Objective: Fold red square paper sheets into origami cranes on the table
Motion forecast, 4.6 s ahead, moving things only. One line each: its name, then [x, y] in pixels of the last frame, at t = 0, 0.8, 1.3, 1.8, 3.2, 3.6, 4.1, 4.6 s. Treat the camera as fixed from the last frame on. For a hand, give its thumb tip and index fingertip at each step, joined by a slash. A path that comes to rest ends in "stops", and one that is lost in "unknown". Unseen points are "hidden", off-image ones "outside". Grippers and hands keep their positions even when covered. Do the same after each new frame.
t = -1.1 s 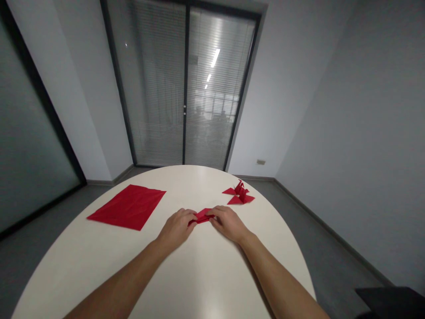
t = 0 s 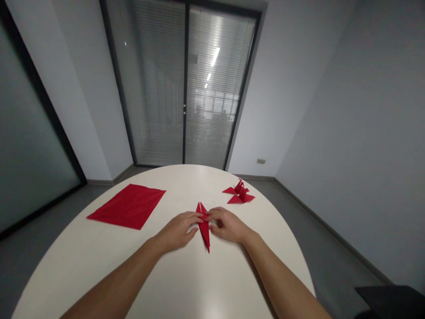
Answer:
left hand: [196, 229]/[205, 223] [200, 226]/[207, 221] [199, 225]/[205, 225] [198, 227]/[208, 225] [208, 247]/[207, 223] [208, 237]/[208, 221] [204, 237]/[207, 220] [204, 234]/[205, 220]
right hand: [212, 227]/[203, 222] [209, 225]/[209, 221] [213, 228]/[214, 231] [218, 229]/[218, 233] [223, 234]/[219, 238] [222, 237]/[221, 240] [216, 240]/[203, 216] [213, 240]/[204, 222]

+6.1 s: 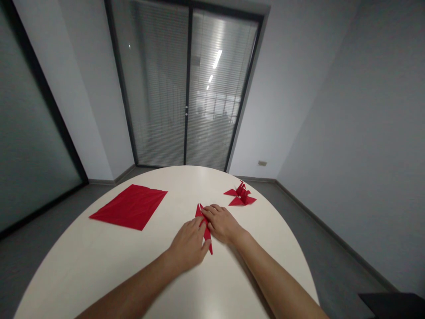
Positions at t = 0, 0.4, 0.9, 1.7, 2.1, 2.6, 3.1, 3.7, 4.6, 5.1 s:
left hand: [209, 239]/[208, 227] [209, 238]/[207, 227] [208, 239]/[208, 224] [198, 229]/[205, 225] [194, 228]/[202, 225] [199, 222]/[201, 224] [200, 220]/[203, 207] [201, 221]/[206, 213] [201, 222]/[204, 218] [199, 219]/[203, 219]
right hand: [209, 222]/[200, 211] [205, 217]/[200, 207] [208, 213]/[203, 210] [209, 229]/[203, 225] [206, 229]/[203, 225] [209, 222]/[206, 224] [209, 217]/[210, 223] [209, 217]/[211, 221] [208, 219]/[201, 217] [212, 223]/[202, 216]

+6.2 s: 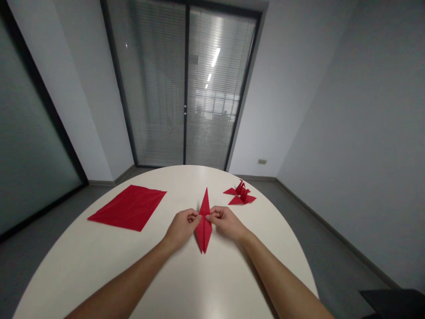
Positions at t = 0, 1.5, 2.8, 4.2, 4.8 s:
partly folded red paper crane: [204, 223] [208, 235] [203, 223] [206, 218] [204, 218]
left hand: [202, 216]/[203, 222] [200, 228]/[204, 228] [198, 227]/[200, 224] [202, 230]/[207, 230] [201, 224]/[203, 220]
right hand: [205, 217]/[207, 220] [215, 228]/[205, 227] [207, 227]/[200, 219] [212, 216]/[210, 208] [208, 218]/[207, 212]

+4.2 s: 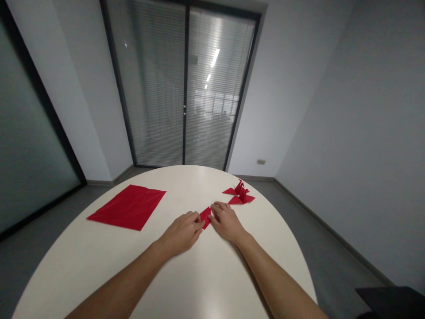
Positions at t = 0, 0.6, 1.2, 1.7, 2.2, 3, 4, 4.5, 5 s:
left hand: [201, 229]/[206, 229] [200, 223]/[202, 219] [199, 223]/[196, 204] [197, 223]/[195, 204] [199, 221]/[203, 220] [200, 220]/[202, 215] [204, 222]/[210, 209] [200, 218]/[205, 213] [199, 219]/[203, 212]
right hand: [211, 216]/[209, 208] [207, 218]/[206, 211] [204, 222]/[204, 209] [203, 223]/[203, 221] [203, 220]/[205, 210] [205, 216]/[207, 208] [205, 214]/[205, 209] [205, 216]/[207, 214] [207, 214]/[208, 206]

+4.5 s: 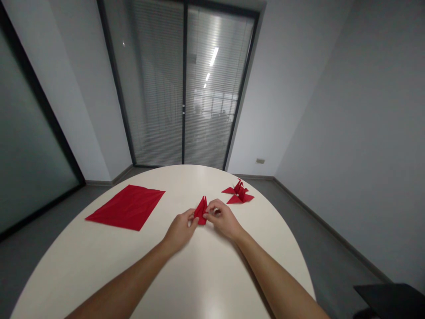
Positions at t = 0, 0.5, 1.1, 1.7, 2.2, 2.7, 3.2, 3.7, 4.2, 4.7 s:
left hand: [199, 218]/[205, 213] [198, 219]/[203, 212] [198, 222]/[199, 215] [202, 227]/[202, 215] [201, 223]/[200, 214] [201, 220]/[200, 208] [201, 219]/[200, 210] [198, 217]/[198, 210] [199, 216]/[197, 209] [194, 220]/[196, 212]
right hand: [205, 215]/[206, 214] [206, 214]/[207, 206] [204, 214]/[205, 209] [203, 222]/[204, 209] [204, 222]/[199, 210] [205, 215]/[204, 214] [204, 215]/[206, 218] [203, 220]/[203, 218] [203, 217]/[203, 217] [206, 219]/[202, 214]

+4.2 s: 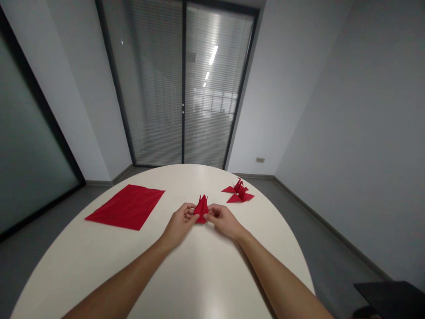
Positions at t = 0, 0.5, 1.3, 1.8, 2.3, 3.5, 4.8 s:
partly folded red paper crane: [201, 211] [201, 217] [202, 216] [202, 215] [204, 213] [204, 215] [203, 220]
left hand: [199, 215]/[197, 208] [194, 219]/[196, 211] [204, 232]/[207, 229] [202, 233]/[207, 226] [201, 233]/[207, 227] [199, 226]/[207, 226] [195, 220]/[200, 219]

